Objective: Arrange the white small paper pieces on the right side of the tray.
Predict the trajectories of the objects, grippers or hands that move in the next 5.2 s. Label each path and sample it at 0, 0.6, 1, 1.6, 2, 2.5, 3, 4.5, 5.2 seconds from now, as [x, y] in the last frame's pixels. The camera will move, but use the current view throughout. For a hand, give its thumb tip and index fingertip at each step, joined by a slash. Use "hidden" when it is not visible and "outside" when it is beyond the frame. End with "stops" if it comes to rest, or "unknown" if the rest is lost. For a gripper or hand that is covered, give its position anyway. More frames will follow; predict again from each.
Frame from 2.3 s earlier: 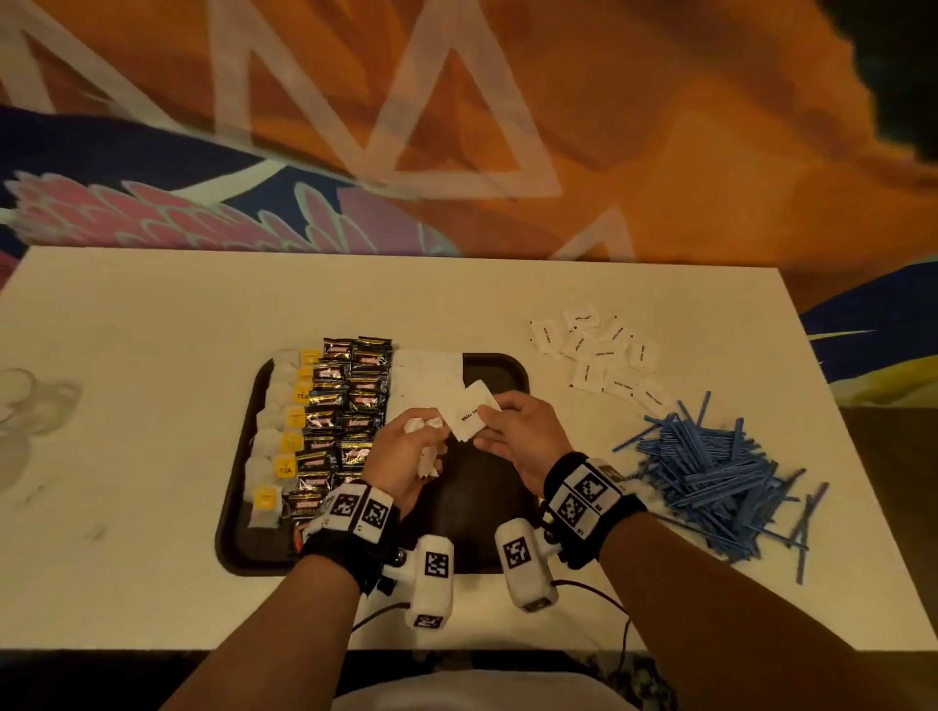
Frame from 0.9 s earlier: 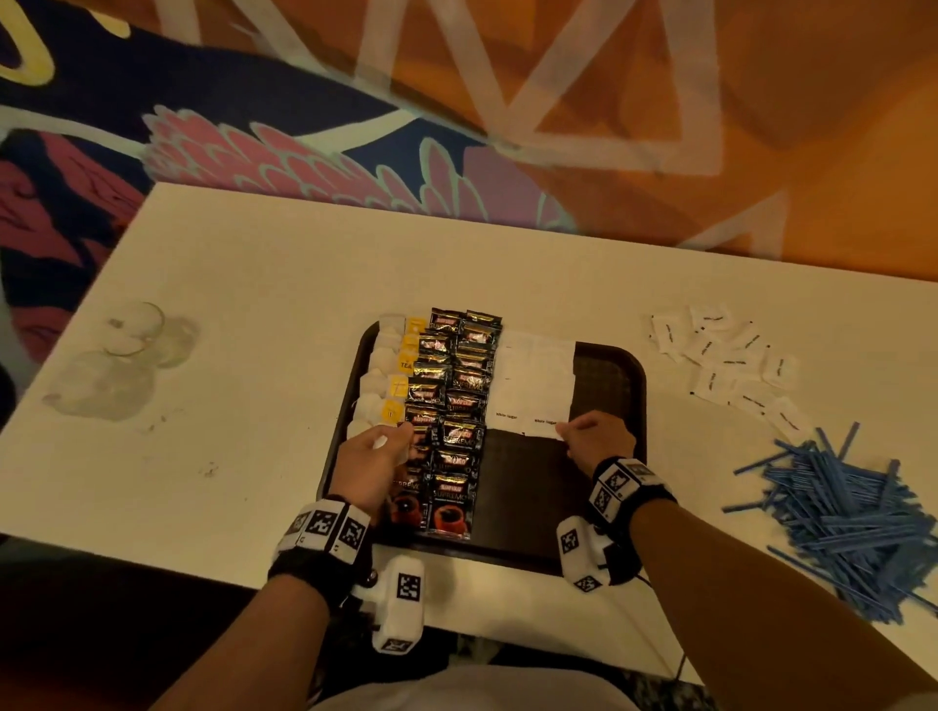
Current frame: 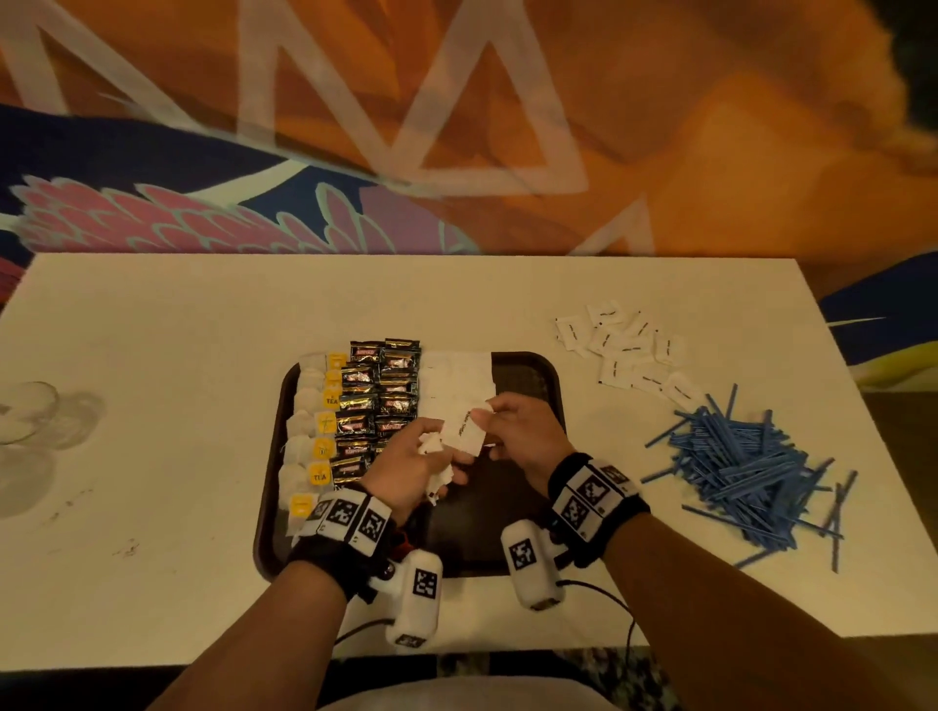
bunch of white sugar packets: [435, 466] [439, 441] [424, 477] [341, 518] [347, 489] [424, 459] [440, 489] [412, 489] hidden
white sugar packet: [466, 428] [476, 452] [456, 448] [438, 448] [437, 450] hidden hidden hidden hidden
white sugar packet: hidden hidden hidden hidden hidden [438, 449] [475, 453] [455, 449] hidden
left hand: [451, 450]/[453, 431] [471, 449]/[466, 438] [431, 435]/[433, 437] [343, 470]/[352, 473] [353, 479]/[352, 459] [435, 435]/[439, 445] [462, 438]/[461, 451] [411, 489]/[415, 445] [466, 439]/[460, 436]
right hand: [471, 412]/[473, 415] [470, 434]/[472, 422] [465, 446]/[473, 444] [447, 449]/[454, 445] [443, 449]/[461, 452] [430, 458]/[441, 447] [480, 436]/[481, 437] [463, 446]/[468, 448] [470, 455]/[472, 440]

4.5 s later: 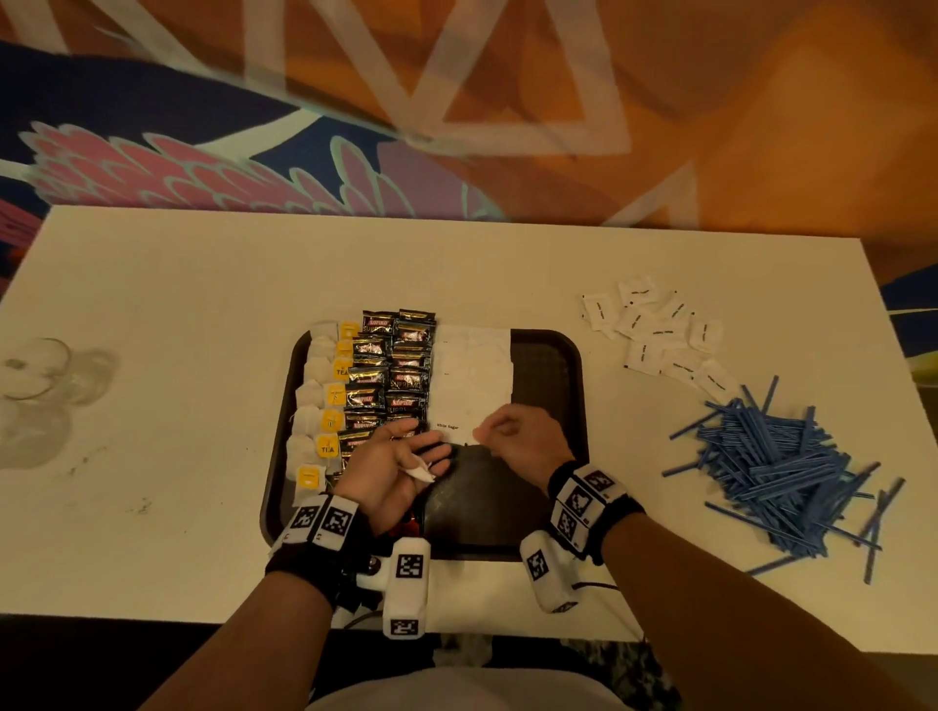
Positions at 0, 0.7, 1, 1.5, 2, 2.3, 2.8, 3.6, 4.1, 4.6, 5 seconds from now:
white sugar packet: hidden [480, 430] [493, 426] [482, 439] [430, 438] [433, 445] [450, 440] stops
bunch of white sugar packets: [613, 315] [613, 315] [613, 315] [613, 315] [613, 315] [613, 315] [613, 315] [613, 315] [613, 315] [632, 325] [617, 347]
left hand: [417, 471]/[425, 425] [478, 423]/[471, 419] [476, 417]/[480, 425] [467, 429]/[469, 426] [422, 434]/[411, 440] [419, 444]/[415, 445] [348, 449]/[357, 448] [413, 415]/[422, 418] [625, 320]/[577, 306] [641, 335]/[609, 309] [629, 343]/[630, 334]
right hand: [474, 429]/[479, 431] [480, 441]/[484, 425] [493, 432]/[498, 411] [490, 425]/[493, 418] [472, 449]/[470, 450] [443, 455]/[448, 455] [457, 444]/[467, 447] [504, 434]/[499, 433] [654, 428]/[650, 428] [684, 421]/[680, 426] [671, 378]/[673, 381]

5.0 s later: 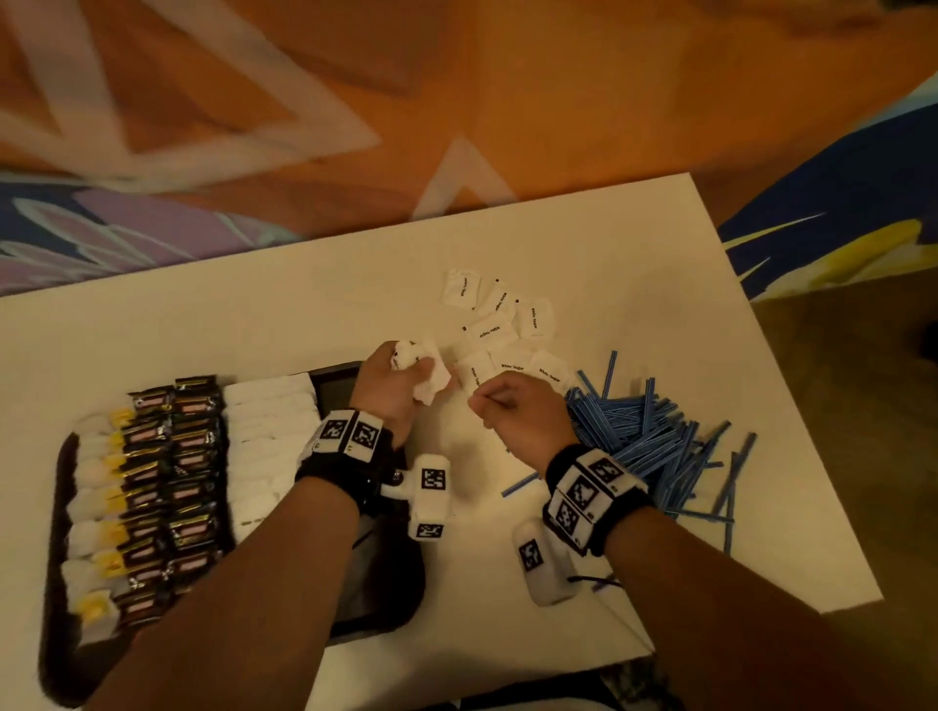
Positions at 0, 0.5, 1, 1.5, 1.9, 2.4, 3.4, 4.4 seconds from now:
bunch of white sugar packets: [421, 369] [376, 476] [273, 546] [166, 619] [158, 640] [210, 621] hidden hidden
white sugar packet: hidden [394, 431] [316, 520] [295, 523] [298, 514] hidden hidden hidden
white sugar packet: hidden hidden hidden hidden hidden [197, 584] [255, 561] [223, 564]
left hand: [429, 363]/[427, 353] [397, 432]/[396, 427] [259, 496]/[286, 519] [153, 580]/[180, 597] [158, 588]/[170, 597] [207, 570]/[219, 561] [160, 569]/[176, 578] [126, 617]/[134, 600]
right hand: [467, 399]/[473, 400] [410, 424]/[401, 419] [327, 505]/[332, 502] [300, 509]/[316, 500] [304, 498]/[325, 494] [204, 589]/[222, 563] [264, 551]/[286, 535] [233, 549]/[258, 550]

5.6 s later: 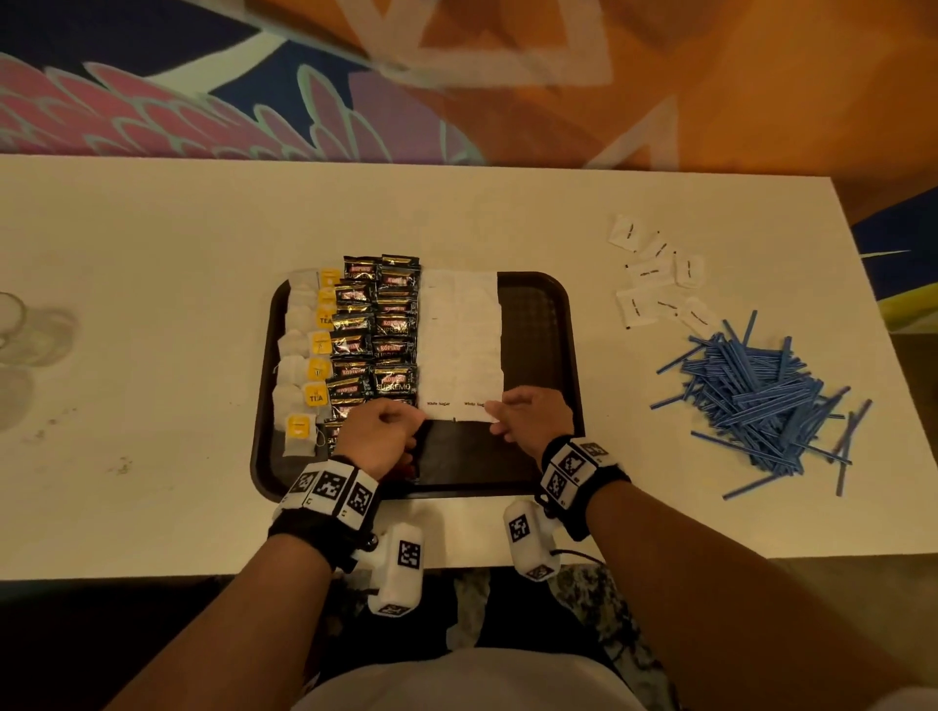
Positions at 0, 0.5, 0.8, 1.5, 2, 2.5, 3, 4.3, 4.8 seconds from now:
bunch of white sugar packets: [658, 301] [658, 301] [658, 301] [658, 301] [687, 306] [656, 326] [582, 361] [346, 506] [371, 467]
white sugar packet: hidden hidden hidden hidden hidden hidden [618, 326] [442, 419] [438, 419]
left hand: [417, 411]/[422, 415] [391, 422]/[400, 419] [395, 418]/[404, 416] [580, 326]/[569, 322] [698, 315]/[658, 275] [648, 322]/[646, 305] [620, 294]/[598, 331] [344, 428]/[354, 452] [370, 424]/[384, 437]
right hand: [486, 400]/[496, 396] [479, 397]/[488, 393] [472, 402]/[462, 389] [612, 374]/[607, 372] [698, 364]/[690, 370] [690, 344]/[687, 348] [628, 327]/[632, 330] [449, 414]/[462, 414] [449, 410]/[463, 416]

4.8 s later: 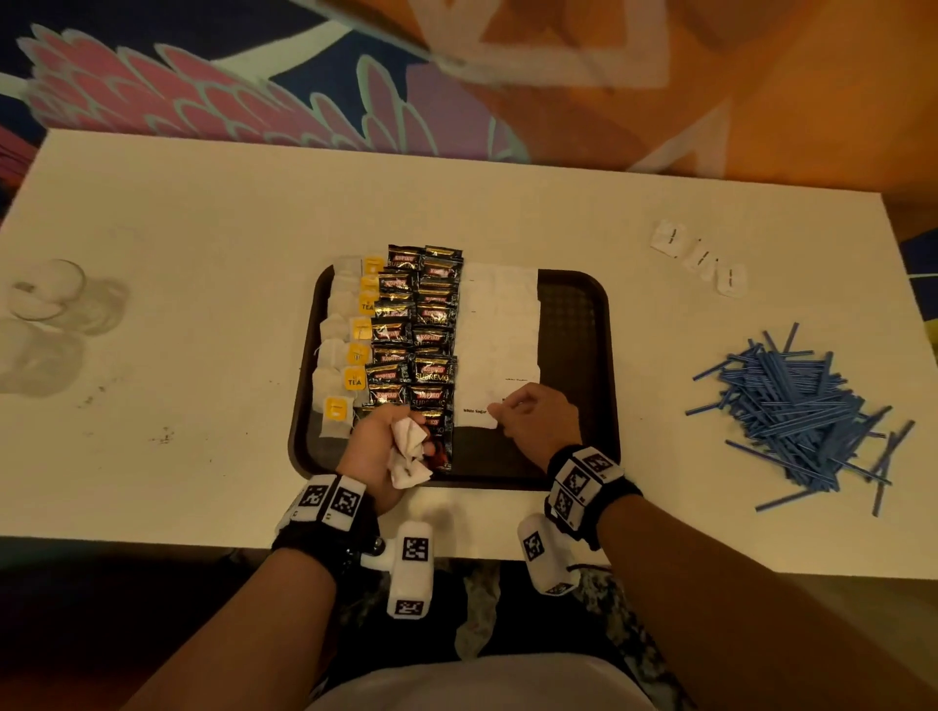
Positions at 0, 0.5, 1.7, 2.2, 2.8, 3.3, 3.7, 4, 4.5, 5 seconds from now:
bunch of white sugar packets: [409, 452] [473, 431] [464, 454] [431, 451] [460, 446] [446, 445] [436, 469] [441, 460] [430, 462] [384, 473]
white sugar packet: hidden hidden hidden hidden hidden [487, 405] [487, 410] [481, 405] [487, 435] [475, 431]
left hand: [410, 410]/[424, 423] [471, 364]/[495, 401] [493, 408]/[496, 416] [451, 408]/[457, 417] [478, 399]/[488, 409] [484, 396]/[479, 388] [485, 419]/[476, 413] [479, 402]/[481, 393] [437, 378]/[449, 394] [367, 386]/[403, 406]
right hand: [487, 401]/[501, 409] [499, 407]/[498, 403] [515, 411]/[517, 410] [519, 398]/[534, 400] [493, 397]/[500, 398] [495, 394]/[497, 388] [489, 392]/[498, 372] [489, 403]/[498, 396] [498, 432]/[508, 425] [482, 427]/[498, 430]

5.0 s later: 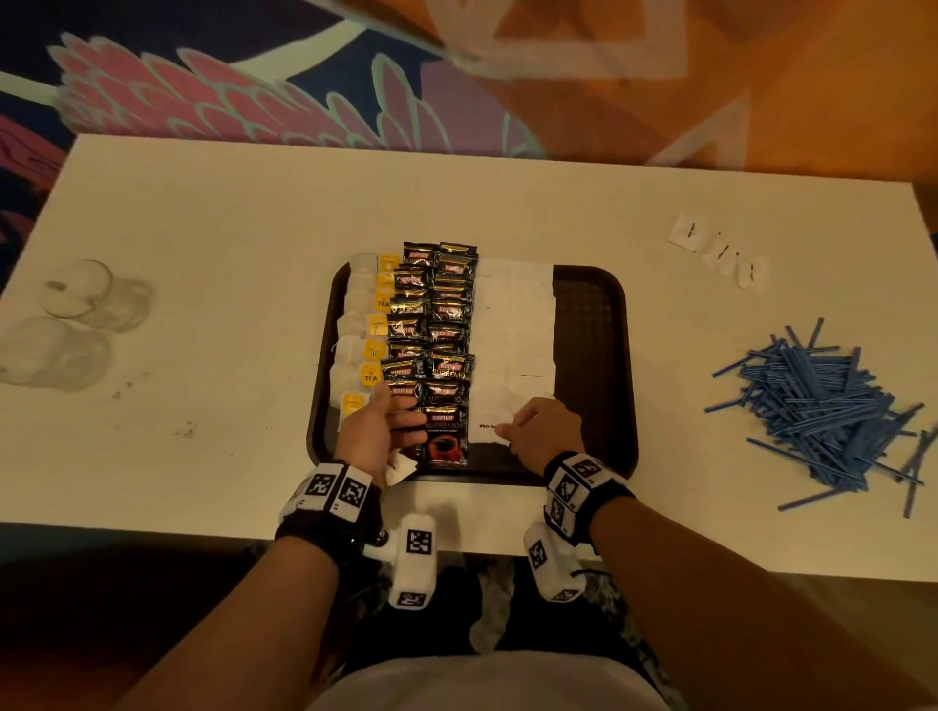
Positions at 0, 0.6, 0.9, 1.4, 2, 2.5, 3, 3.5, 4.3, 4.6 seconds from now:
white sugar packet: hidden [473, 430] [490, 407] [509, 431] [529, 430] [530, 433] [543, 433] hidden hidden hidden
three white sugar packets: [721, 252] [721, 252] [721, 252] [721, 252] [721, 252] [721, 252] [721, 252] [721, 252] [741, 271] [743, 305]
left hand: [383, 382]/[418, 402] [435, 437]/[457, 401] [474, 377]/[487, 389] [495, 425]/[481, 424] [459, 430]/[462, 432] [502, 447]/[508, 433] [542, 400]/[544, 401] [724, 293]/[669, 263] [745, 279]/[737, 264] [755, 302]/[748, 298]
right hand: [497, 423]/[513, 426] [462, 448]/[461, 420] [501, 394]/[505, 396] [513, 413]/[522, 406] [534, 423]/[547, 421] [528, 433]/[521, 415] [588, 413]/[579, 402] [751, 367]/[738, 367] [779, 345]/[773, 346] [764, 319]/[775, 322]

